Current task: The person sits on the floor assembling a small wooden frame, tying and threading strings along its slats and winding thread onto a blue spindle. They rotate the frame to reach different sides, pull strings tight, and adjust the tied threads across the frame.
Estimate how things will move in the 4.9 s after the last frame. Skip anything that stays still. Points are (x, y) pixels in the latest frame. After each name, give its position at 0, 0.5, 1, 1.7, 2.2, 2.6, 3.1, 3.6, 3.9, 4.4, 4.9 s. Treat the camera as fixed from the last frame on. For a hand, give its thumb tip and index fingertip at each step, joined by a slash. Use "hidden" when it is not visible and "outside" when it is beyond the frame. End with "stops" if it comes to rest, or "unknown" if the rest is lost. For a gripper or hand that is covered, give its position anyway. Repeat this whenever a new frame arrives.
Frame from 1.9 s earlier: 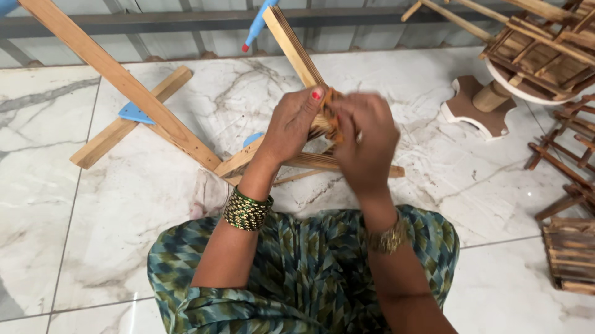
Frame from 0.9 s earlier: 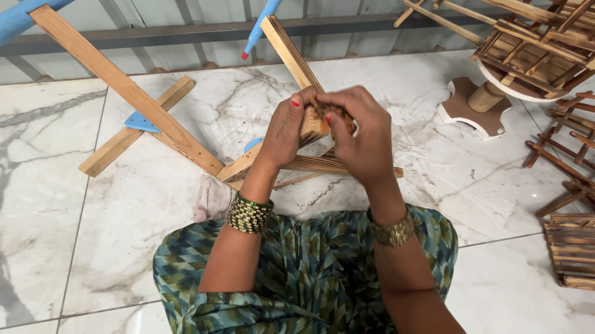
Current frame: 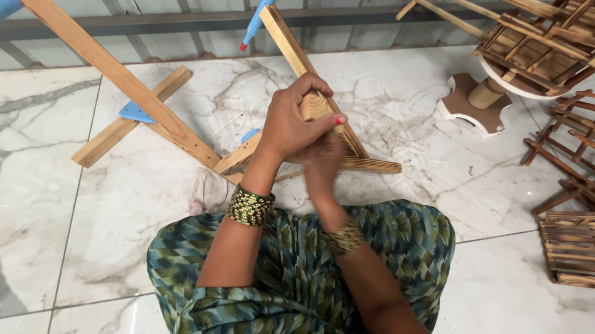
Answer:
dark-striped wooden frame with blue handle: (346, 135) (339, 135) (344, 134) (345, 135) (342, 134) (343, 133) (344, 133) (345, 133) (339, 131) (334, 126) (335, 123)
small orange rag: (342, 139) (353, 159) hidden hidden (353, 147) hidden hidden hidden (351, 154) (325, 94) (355, 139)
left hand: (344, 117)/(326, 98) (342, 112)/(328, 106) (337, 118)/(329, 111) (337, 125)/(329, 116) (339, 122)/(330, 116) (340, 118)/(329, 114) (339, 118)/(328, 113) (336, 127)/(328, 119) (339, 149)/(331, 137) (338, 192)/(331, 175) (339, 201)/(330, 186)
right hand: (307, 133)/(309, 123) (356, 157)/(352, 153) (319, 158)/(316, 154) (291, 154)/(294, 137) (353, 147)/(355, 143) (329, 148)/(325, 142) (328, 154)/(325, 149) (315, 153)/(320, 151) (354, 154)/(354, 152) (326, 90)/(324, 88) (355, 137)/(357, 136)

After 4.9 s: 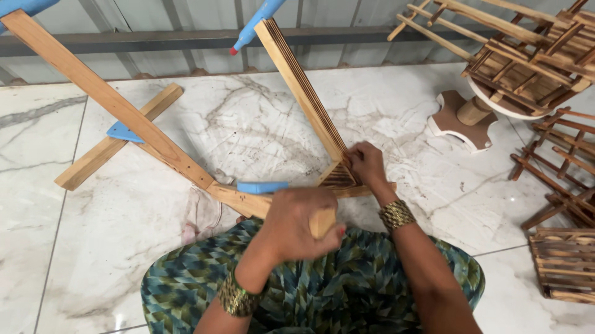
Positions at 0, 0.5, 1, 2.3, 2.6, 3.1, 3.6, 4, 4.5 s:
dark-striped wooden frame with blue handle: (335, 148) (331, 150) (331, 152) (326, 163) (327, 155) (335, 145) (343, 153) (330, 139) (346, 153)
small orange rag: (349, 156) (322, 111) (334, 132) (255, 15) (299, 95) (344, 164) (317, 209) (328, 158) (347, 168)
left hand: (340, 228)/(330, 212) (338, 279)/(327, 265) (337, 291)/(326, 277) (349, 297)/(339, 280) (350, 272)/(337, 257) (315, 172)/(324, 181) (308, 151)/(315, 168) (314, 138)/(312, 147) (327, 175)/(315, 171)
right hand: (349, 154)/(351, 152) (324, 114)/(325, 115) (334, 129)/(338, 132) (259, 33)/(257, 24) (305, 104)/(299, 98) (353, 175)/(349, 161) (323, 202)/(312, 193) (335, 156)/(336, 156) (327, 180)/(325, 175)

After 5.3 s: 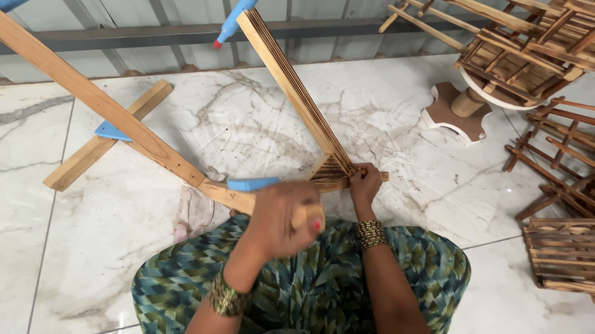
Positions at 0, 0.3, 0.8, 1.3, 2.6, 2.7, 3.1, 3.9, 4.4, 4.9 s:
dark-striped wooden frame with blue handle: (334, 151) (315, 142) (330, 150) (348, 148) (308, 157) (308, 159) (307, 166) (309, 169) (306, 168) (300, 163)
small orange rag: (356, 171) (317, 104) (337, 103) (358, 103) (322, 157) (322, 158) (266, 94) (157, 149) (280, 20) outside
left hand: (323, 219)/(311, 209) (326, 270)/(311, 251) (330, 301)/(317, 274) (293, 285)/(290, 262) (212, 121)/(201, 114) (206, 123)/(197, 131) (205, 143)/(190, 157) (192, 154)/(180, 161) (202, 167)/(184, 176) (200, 174)/(185, 183)
right hand: (358, 171)/(358, 166) (319, 105)/(316, 100) (329, 122)/(321, 126) (369, 89)/(343, 101) (328, 162)/(323, 158) (327, 160)/(322, 154) (280, 94)/(276, 83) (169, 158)/(157, 140) (292, 24)/outside outside

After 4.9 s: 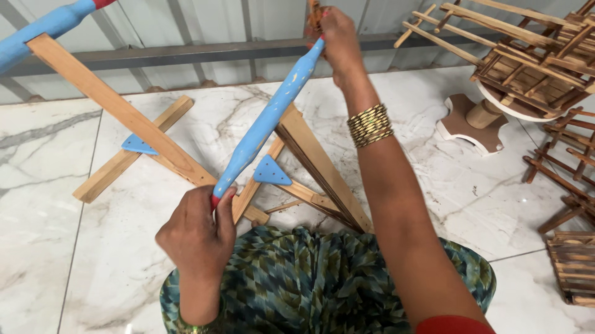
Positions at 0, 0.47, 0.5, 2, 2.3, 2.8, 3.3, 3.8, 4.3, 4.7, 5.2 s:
dark-striped wooden frame with blue handle: (325, 176) (342, 192) (346, 194) (321, 173) (314, 170) (330, 181) (332, 185) (325, 170) (336, 173) stops
small orange rag: (315, 19) (312, 133) (318, 140) (335, 159) (315, 145) (345, 177) (265, 145) (340, 169) (352, 186) (353, 188) (353, 182)
left hand: (230, 188)/(215, 197) (229, 165)/(215, 177) (228, 164)/(214, 176) (222, 179)/(209, 193) (224, 176)/(211, 191) (226, 175)/(213, 187) (230, 183)/(216, 192) (232, 171)/(220, 171) (252, 131)/(234, 110) (250, 205)/(218, 182) (244, 220)/(224, 202)
right hand: (329, 7)/(318, 7) (317, 137)/(316, 113) (321, 143)/(320, 121) (326, 160)/(334, 149) (312, 151)/(313, 143) (343, 184)/(340, 177) (271, 155)/(260, 144) (343, 171)/(344, 164) (338, 193)/(352, 176) (337, 194)/(356, 178) (335, 188)/(357, 172)

